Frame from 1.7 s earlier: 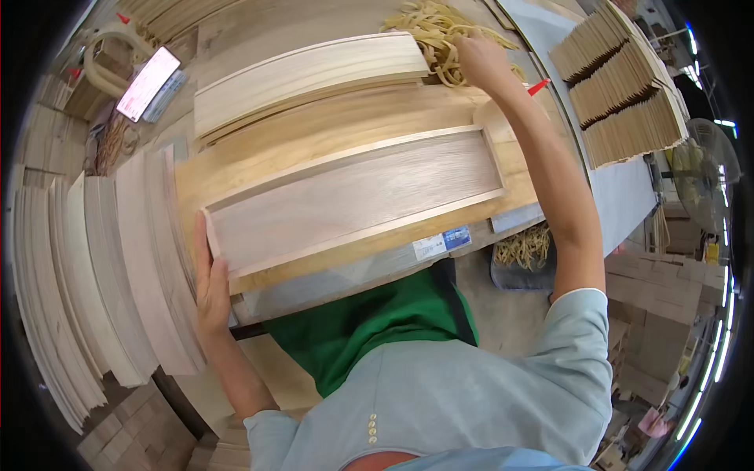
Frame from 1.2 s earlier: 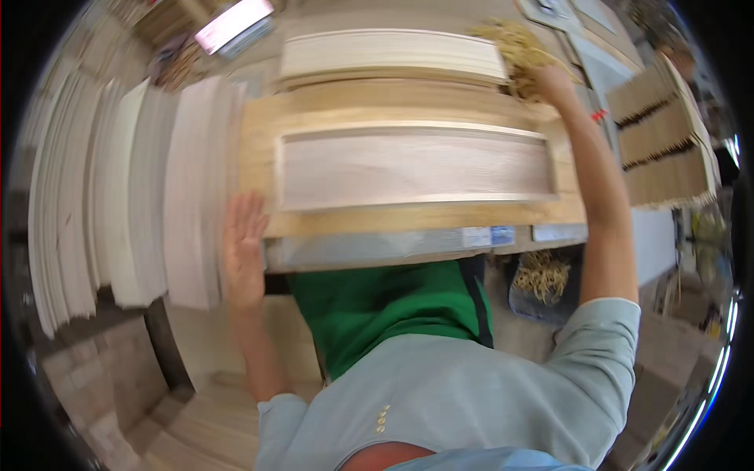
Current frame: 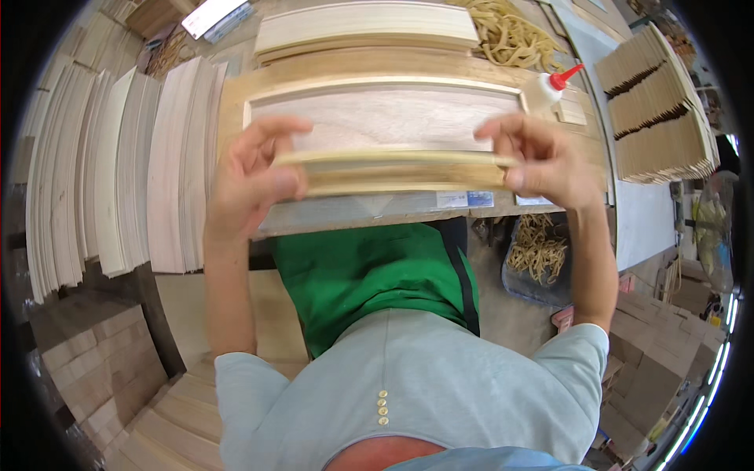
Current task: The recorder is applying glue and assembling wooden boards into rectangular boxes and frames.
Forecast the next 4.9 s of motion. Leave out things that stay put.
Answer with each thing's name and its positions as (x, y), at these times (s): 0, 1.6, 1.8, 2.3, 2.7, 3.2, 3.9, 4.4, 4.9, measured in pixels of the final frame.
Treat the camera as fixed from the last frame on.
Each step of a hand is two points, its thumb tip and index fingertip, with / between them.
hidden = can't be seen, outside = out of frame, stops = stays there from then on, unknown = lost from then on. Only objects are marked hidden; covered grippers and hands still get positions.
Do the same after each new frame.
long open wooden box: (386, 120) (390, 122) (395, 123) (391, 123) (395, 134) (380, 128) (369, 125) stops
wide yellow rubber band: hidden hidden hidden hidden hidden hidden outside (438, 32) (358, 172)
left hand: (289, 166)/(304, 119) (236, 133)/(252, 134) (238, 136)/(256, 140) (215, 143)/(231, 120) (236, 143)/(237, 120) (229, 144)/(238, 122) (196, 215)/(202, 188) (382, 127)/(316, 45) (234, 194)/(229, 156)
right hand: (503, 165)/(482, 143) (535, 106)/(516, 118) (531, 114)/(512, 137) (560, 116)/(525, 98) (535, 131)/(520, 115) (529, 60)/(525, 58) outside (441, 5)/(431, 2) (521, 149)/(510, 132)

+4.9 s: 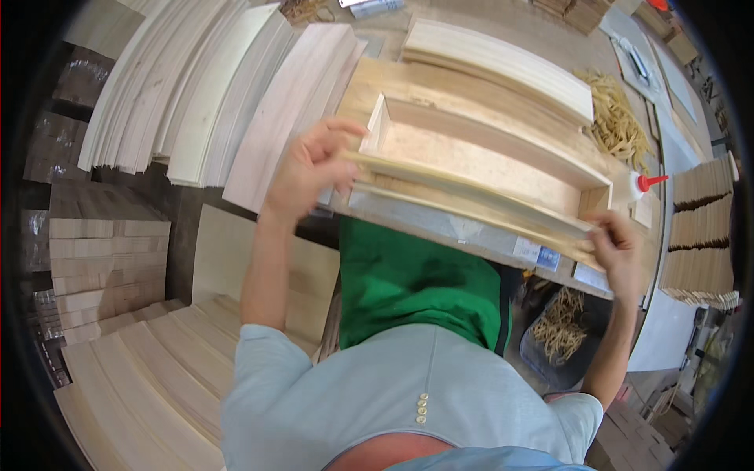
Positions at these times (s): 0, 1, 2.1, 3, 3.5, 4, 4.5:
long open wooden box: (485, 159) (484, 167) (482, 162) (492, 172) (501, 180) (494, 174) (497, 172)
wide yellow rubber band: (471, 198) (486, 142) hidden hidden hidden hidden hidden
left hand: (359, 168)/(366, 133) (373, 113)/(383, 95) (383, 127)/(376, 104) (379, 113)/(375, 93) (370, 108)/(373, 93) (563, 245)/(564, 214) (587, 239)/(579, 223)

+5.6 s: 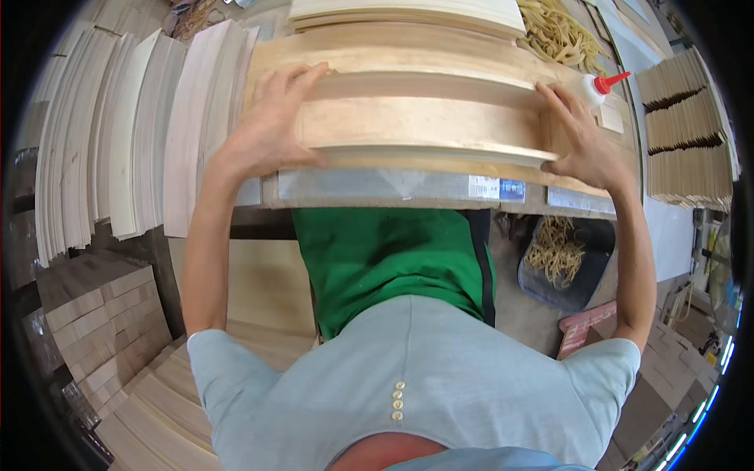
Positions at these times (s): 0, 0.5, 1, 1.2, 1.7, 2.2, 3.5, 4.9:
long open wooden box: (426, 120) (423, 118) (408, 119) (415, 116) (410, 108) (408, 105) (438, 79) outside
left hand: (314, 157)/(322, 62) (317, 155)/(333, 57) (272, 136)/(278, 117) (281, 122)/(285, 105) (307, 108)/(291, 85) (310, 104)/(294, 76) (321, 221)/(319, 206) (329, 251)/(326, 236)
right hand: (555, 163)/(543, 82) (543, 162)/(533, 79) (542, 82)/(534, 63) (517, 83)/(512, 72) (319, 65)/(342, 68) (316, 74)/(349, 75) (541, 82)/(532, 72) unknown

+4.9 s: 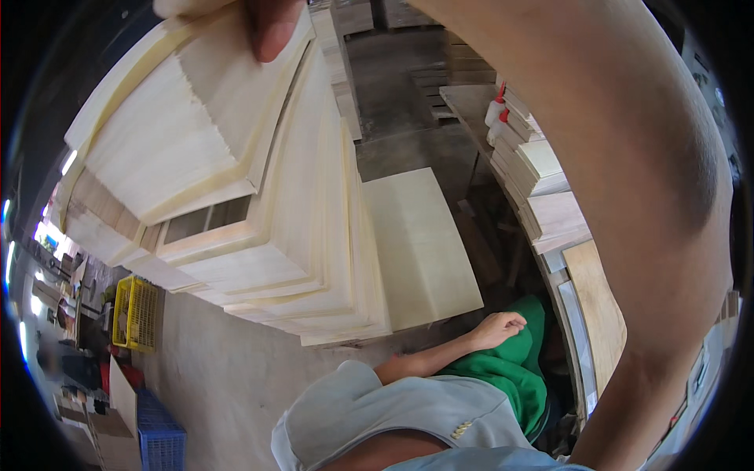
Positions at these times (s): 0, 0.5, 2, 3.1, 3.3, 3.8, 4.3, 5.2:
white glue bottle with red nozzle: (663, 405) (663, 405) (663, 405) (663, 405) (663, 405) (663, 409) (667, 337) (664, 276)
pale grooved wooden board: hidden hidden (626, 330) (582, 354) stops
left hand: (516, 329)/(522, 323) (527, 328)/(532, 324) (613, 277)/(612, 258) (570, 308)/(600, 280) (576, 306)/(604, 277) (590, 340)/(612, 328) (633, 372)/(637, 362) (578, 330)/(611, 311)
right hand: outside (638, 100)/(628, 65) (639, 390)/(643, 395) (590, 419)/(621, 408) (617, 430)/(626, 440) (637, 416)/(644, 424) (633, 386)/(640, 379) (655, 289)/(660, 289)

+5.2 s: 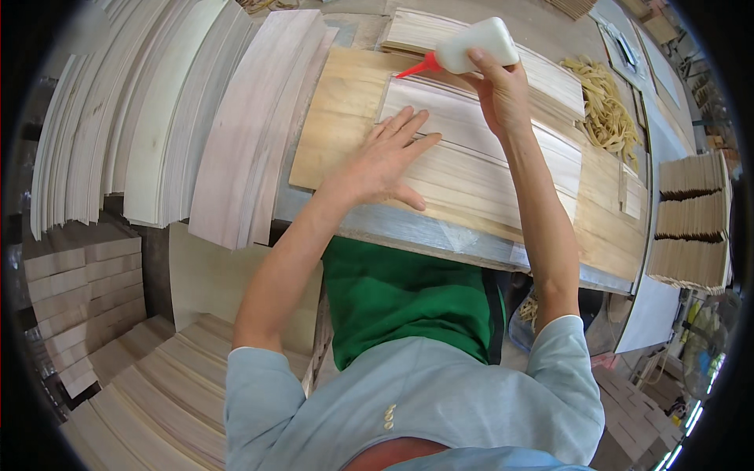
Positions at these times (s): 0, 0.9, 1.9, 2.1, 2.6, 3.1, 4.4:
white glue bottle with red nozzle: (471, 48) (476, 50) (632, 152) (640, 165) (557, 140) (456, 106) (635, 208)
left hand: (419, 208)/(437, 134) (418, 211)/(438, 136) (406, 204)/(433, 134) (405, 206)/(431, 134) (387, 178)/(389, 96) (388, 177)/(382, 94) (368, 174)/(381, 95)
right hand: (474, 51)/(482, 35) (468, 49)/(484, 36) (621, 147)/(632, 135) (633, 159)/(642, 150) (559, 128)/(554, 110) (448, 100)/(463, 77) (624, 198)/(631, 183)

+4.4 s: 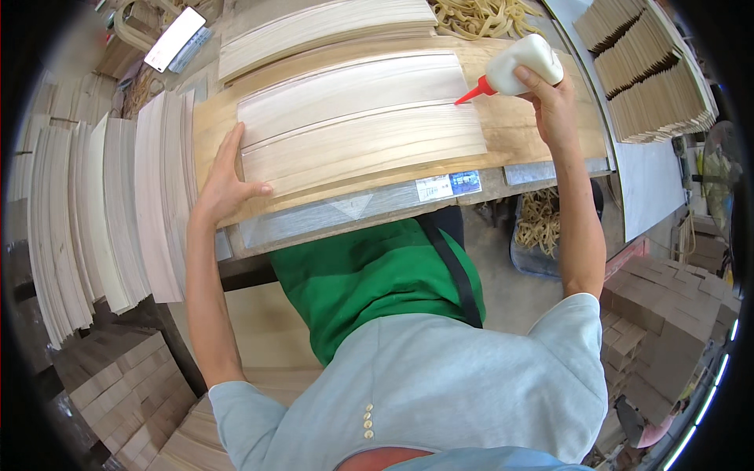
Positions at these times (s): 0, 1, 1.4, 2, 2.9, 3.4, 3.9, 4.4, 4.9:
white glue bottle with red nozzle: (518, 67) (524, 62) (530, 77) (549, 118) (409, 46) (217, 136) (225, 97) (212, 64) (260, 9)
left hand: (263, 192)/(239, 124) (332, 194)/(324, 109) (330, 191)/(323, 110) (330, 189)/(324, 109) (357, 177)/(333, 104) (359, 173)/(337, 109) (362, 176)/(343, 106) stops
right hand: (520, 69)/(525, 50) (530, 58)/(531, 54) (538, 73)/(539, 67) (557, 116)/(554, 107) (425, 42)/(414, 20) (211, 148)/(213, 123) (219, 106)/(222, 85) (204, 72)/(203, 51) (252, 8)/outside

